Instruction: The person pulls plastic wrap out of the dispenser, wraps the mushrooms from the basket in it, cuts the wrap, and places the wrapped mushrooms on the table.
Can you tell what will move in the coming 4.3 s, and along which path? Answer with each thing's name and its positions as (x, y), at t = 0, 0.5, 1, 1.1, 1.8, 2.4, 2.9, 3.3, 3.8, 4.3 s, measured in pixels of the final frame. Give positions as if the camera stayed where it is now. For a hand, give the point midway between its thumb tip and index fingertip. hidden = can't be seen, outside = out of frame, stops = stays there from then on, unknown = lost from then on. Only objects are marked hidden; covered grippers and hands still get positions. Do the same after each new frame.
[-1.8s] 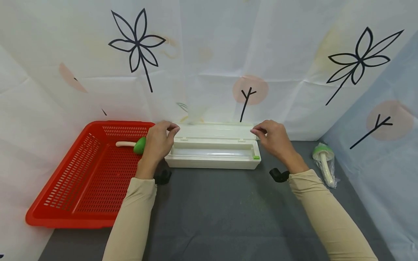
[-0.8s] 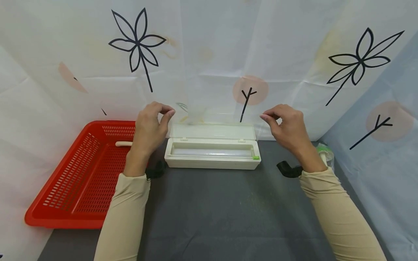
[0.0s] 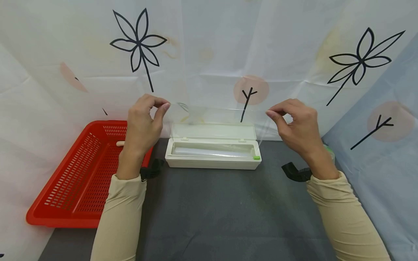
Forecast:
clear plastic wrap sheet: (217, 126) (216, 133) (217, 137) (217, 141) (218, 191) (214, 193) (214, 200) (213, 203) stops
left hand: (165, 105) (164, 122) (162, 127) (161, 134) (176, 199) (180, 218) (179, 243) (177, 251) (184, 220) (172, 161)
right hand: (268, 112) (272, 125) (279, 127) (281, 132) (266, 195) (252, 219) (250, 240) (254, 248) (251, 229) (251, 165)

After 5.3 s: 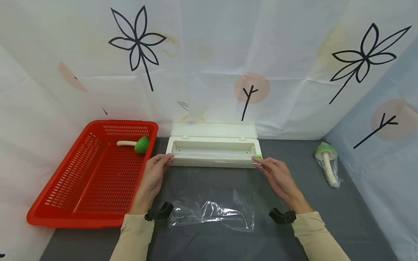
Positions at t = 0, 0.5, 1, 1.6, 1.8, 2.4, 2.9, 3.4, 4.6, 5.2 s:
left hand: (170, 156) (164, 166) (172, 173) (174, 168) (174, 168) (187, 188) (188, 198) (183, 183) (121, 141) (117, 144)
right hand: (259, 165) (263, 175) (256, 180) (253, 171) (254, 172) (244, 192) (244, 202) (243, 207) unknown

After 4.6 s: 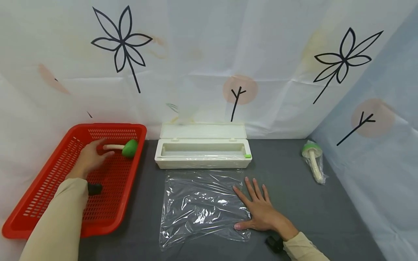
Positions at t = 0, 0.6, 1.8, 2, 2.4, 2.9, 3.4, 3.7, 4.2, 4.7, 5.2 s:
green-capped toy mushroom: (123, 148) (123, 148) (123, 154) (123, 153) (123, 154) (122, 145) (133, 140) (162, 156) (204, 182) (216, 193) (215, 193)
left hand: (108, 145) (103, 148) (109, 156) (112, 156) (115, 157) (110, 148) (120, 145) (151, 161) (196, 185) (210, 195) (207, 196)

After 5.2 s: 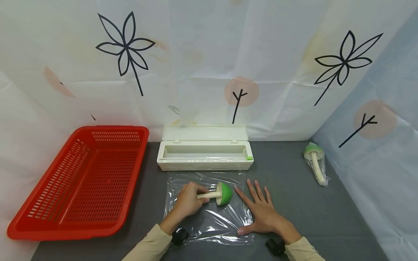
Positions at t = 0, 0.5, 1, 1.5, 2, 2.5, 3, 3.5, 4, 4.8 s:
clear plastic wrap sheet: (209, 210) (209, 210) (209, 210) (209, 209) (210, 202) (209, 188) (209, 183) (209, 184) (210, 189) (210, 188)
green-capped toy mushroom: (216, 194) (217, 194) (215, 194) (215, 194) (215, 194) (215, 193) (214, 185) (215, 183) (215, 195) (215, 191)
left hand: (209, 198) (207, 197) (187, 202) (175, 247) (171, 228) (171, 187) (174, 176) (181, 184) (179, 188) (183, 198)
right hand: (236, 210) (243, 207) (245, 221) (248, 243) (247, 229) (245, 190) (239, 174) (235, 183) (243, 187) (235, 198)

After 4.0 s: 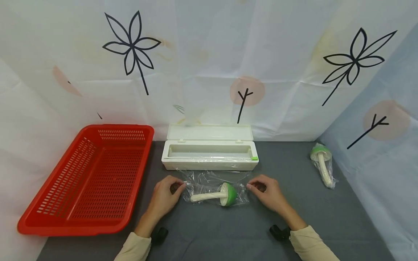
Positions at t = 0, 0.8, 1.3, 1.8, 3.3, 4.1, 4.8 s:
clear plastic wrap sheet: (214, 189) (214, 188) (212, 184) (212, 182) (211, 175) (211, 176) (211, 181)
green-capped toy mushroom: (219, 195) (219, 191) (217, 187) (216, 182) (215, 175) (214, 177) (214, 192)
left hand: (183, 187) (188, 197) (183, 188) (184, 183) (186, 177) (183, 174) (169, 161)
right hand: (247, 188) (240, 199) (242, 192) (239, 180) (239, 179) (239, 175) (248, 163)

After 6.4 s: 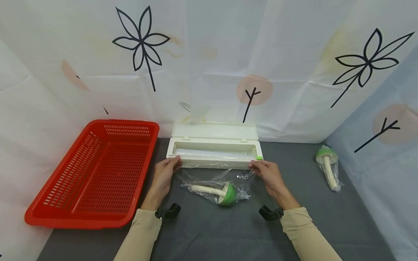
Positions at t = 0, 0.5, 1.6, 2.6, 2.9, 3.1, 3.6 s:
clear plastic wrap sheet: (215, 184) (215, 186) (217, 187) (218, 183) (217, 183) (217, 182) (217, 175)
green-capped toy mushroom: (219, 193) (219, 193) (220, 194) (222, 187) (220, 187) (220, 187) (222, 176)
left hand: (180, 159) (179, 162) (189, 194) (200, 189) (200, 190) (200, 189) (198, 179)
right hand: (251, 163) (251, 166) (242, 199) (244, 188) (236, 189) (234, 190) (234, 177)

